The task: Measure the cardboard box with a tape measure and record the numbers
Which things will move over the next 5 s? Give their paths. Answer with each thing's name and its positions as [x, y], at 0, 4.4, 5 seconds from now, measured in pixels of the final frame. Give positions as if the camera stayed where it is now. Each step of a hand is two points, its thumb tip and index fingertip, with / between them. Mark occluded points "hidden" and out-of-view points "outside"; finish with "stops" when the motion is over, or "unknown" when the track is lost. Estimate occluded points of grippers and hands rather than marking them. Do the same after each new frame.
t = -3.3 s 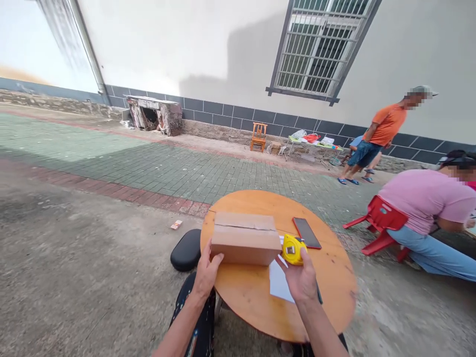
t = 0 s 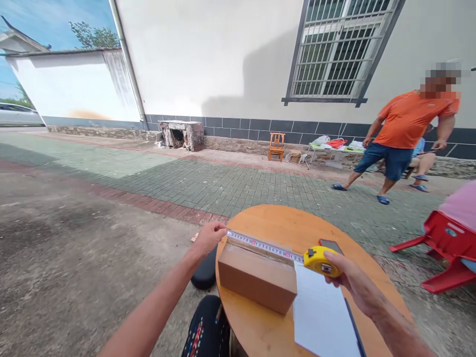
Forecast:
yellow tape measure: [322, 262] [285, 325] [277, 250]
brown cardboard box: [257, 272] [260, 260] [261, 257]
left hand: [227, 232]/[229, 234] [266, 248]/[271, 254] [269, 216]/[269, 220]
right hand: [324, 250]/[313, 256] [278, 347]/[277, 305] [276, 243]/[272, 243]

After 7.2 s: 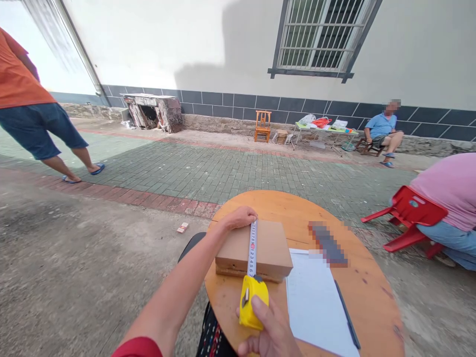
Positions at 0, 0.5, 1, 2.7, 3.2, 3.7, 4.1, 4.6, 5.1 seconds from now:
yellow tape measure: [254, 301] [265, 299] [262, 249] [247, 227] stops
black pen: [347, 313] [347, 313] hidden [371, 317] [360, 322] [348, 326] [338, 330] [323, 315] [322, 315]
left hand: [261, 219]/[258, 219] [252, 208]/[255, 214] [238, 234]/[245, 230] unknown
right hand: [254, 294]/[243, 295] [260, 309]/[255, 279] [262, 270]/[253, 235] [378, 335]/[378, 349] unknown

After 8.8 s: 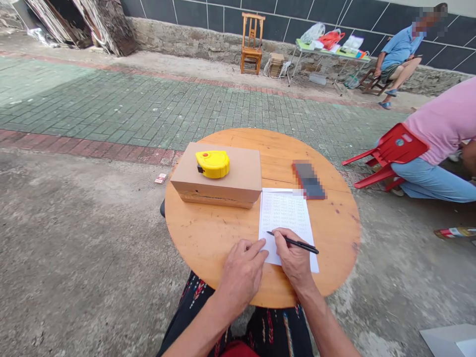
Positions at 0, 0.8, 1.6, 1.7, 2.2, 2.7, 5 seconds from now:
black pen: [293, 242] [296, 243] [301, 243] [300, 242] [295, 241] [296, 241] [283, 242]
smartphone in red case: [309, 179] [309, 179] [309, 179] [309, 179] [309, 179] [309, 179] [341, 285]
left hand: [259, 261]/[269, 256] [259, 261]/[269, 256] [259, 260]/[269, 256] [259, 261]/[269, 256] [260, 260]/[270, 256] [259, 259]/[270, 256] [294, 322]/[308, 295]
right hand: [277, 233]/[272, 236] [280, 233]/[274, 235] [284, 232]/[279, 236] [284, 232]/[279, 235] [281, 232]/[276, 236] [281, 232]/[276, 237] [320, 292]/[343, 252]

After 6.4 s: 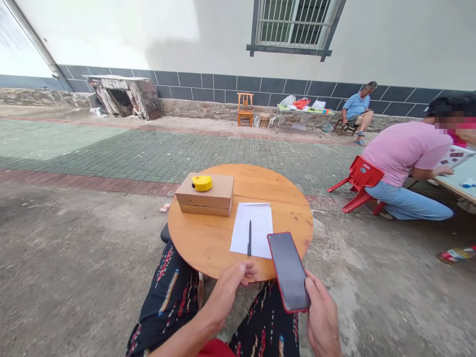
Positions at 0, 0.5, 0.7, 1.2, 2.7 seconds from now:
yellow tape measure: [202, 182] [202, 182] [202, 182] [202, 182] [226, 175]
smartphone in red case: [289, 271] [265, 199] [261, 185] [251, 183] [251, 183]
left hand: [243, 264]/[255, 266] [234, 257]/[238, 245] [236, 257]/[237, 246] [234, 255]/[236, 244] [182, 189]/[186, 181]

